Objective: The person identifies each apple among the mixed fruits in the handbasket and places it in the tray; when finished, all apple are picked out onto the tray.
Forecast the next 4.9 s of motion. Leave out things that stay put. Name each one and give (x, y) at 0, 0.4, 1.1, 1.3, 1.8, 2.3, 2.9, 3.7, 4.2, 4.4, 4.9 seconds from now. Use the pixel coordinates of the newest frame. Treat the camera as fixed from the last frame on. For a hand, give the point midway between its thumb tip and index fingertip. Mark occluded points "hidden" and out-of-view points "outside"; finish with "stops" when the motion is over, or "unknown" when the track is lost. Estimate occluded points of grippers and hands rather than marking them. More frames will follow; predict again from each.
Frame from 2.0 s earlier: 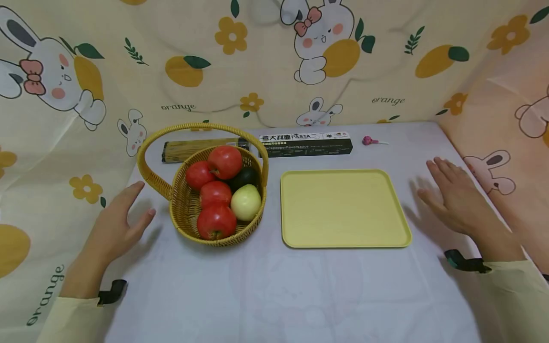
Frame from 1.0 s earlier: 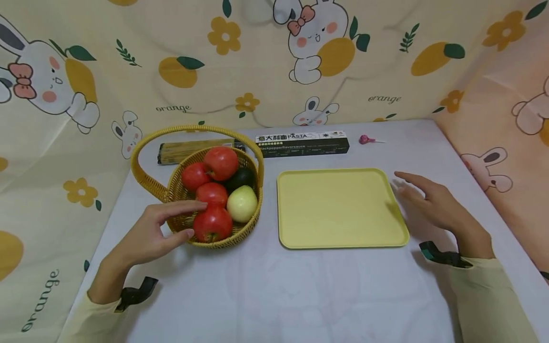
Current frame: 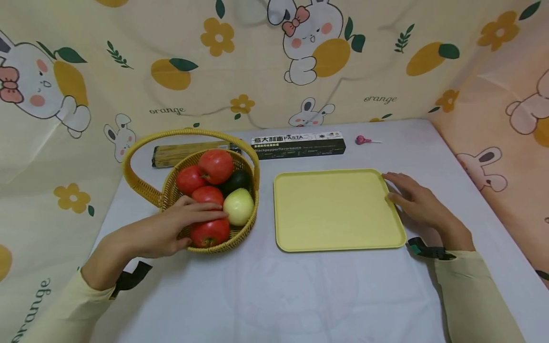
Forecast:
red apple: (210, 232) (211, 230) (214, 224) (216, 220) (221, 209) (267, 214) (316, 196) (356, 186) (363, 185) stops
left hand: (213, 227) (216, 228) (219, 223) (222, 220) (227, 208) (271, 211) (322, 193) (364, 181) (369, 182) (370, 181) (367, 176)

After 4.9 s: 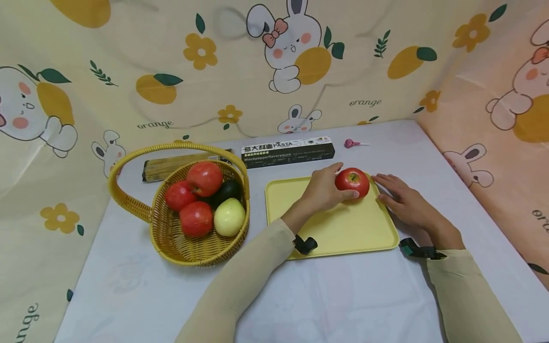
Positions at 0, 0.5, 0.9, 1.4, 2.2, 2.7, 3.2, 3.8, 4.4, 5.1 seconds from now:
red apple: (204, 178) (204, 178) (204, 178) (204, 178) (205, 183) (205, 186) (201, 186) (195, 200) (237, 215) (295, 209)
left hand: (355, 178) (340, 199) (279, 218) (200, 190) (207, 182) (211, 185) (208, 183) (201, 197) (245, 215) (303, 207)

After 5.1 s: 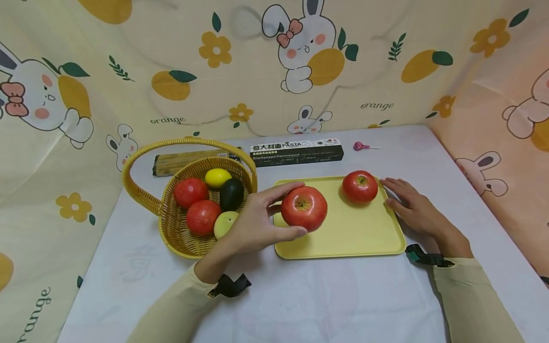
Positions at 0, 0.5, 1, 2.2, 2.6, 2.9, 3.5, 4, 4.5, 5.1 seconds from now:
red apple: (304, 209) (323, 195) (326, 189) stops
red apple: (203, 218) (203, 218) (203, 218) (203, 218) (203, 218) (203, 218) (203, 218) (209, 219) (200, 219) (208, 208)
left hand: (311, 207) (331, 192) (334, 186) (334, 190) (309, 215) (264, 218) (214, 219) (217, 217) (210, 218) (217, 208)

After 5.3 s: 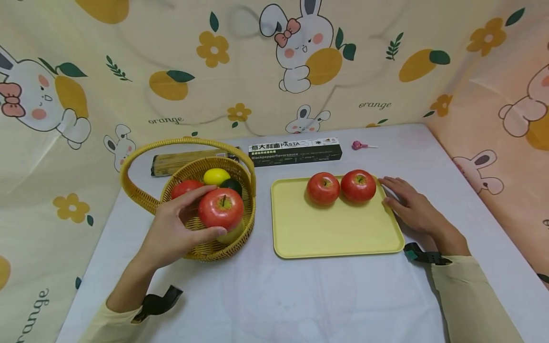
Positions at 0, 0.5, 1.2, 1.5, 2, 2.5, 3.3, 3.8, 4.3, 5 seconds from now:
red apple: (220, 210) (273, 212) (338, 217) (354, 222) (361, 224) stops
left hand: (228, 209) (279, 211) (345, 213) (361, 219) (369, 221) (370, 220) (313, 228) (222, 204) (194, 183) (201, 191)

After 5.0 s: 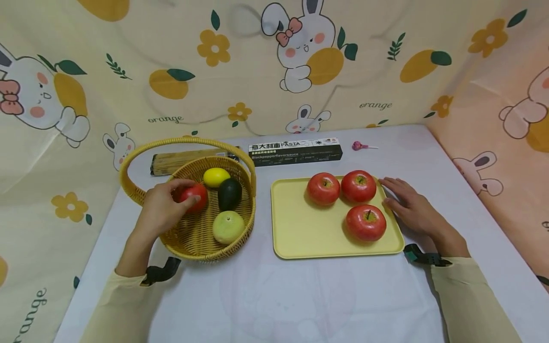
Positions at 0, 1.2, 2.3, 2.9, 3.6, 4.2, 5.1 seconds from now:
red apple: (193, 197) (202, 203) (213, 204) (271, 220) (314, 225) (324, 226) (329, 225)
left hand: (201, 191) (210, 197) (224, 203) (280, 220) (325, 223) (334, 224) (338, 223)

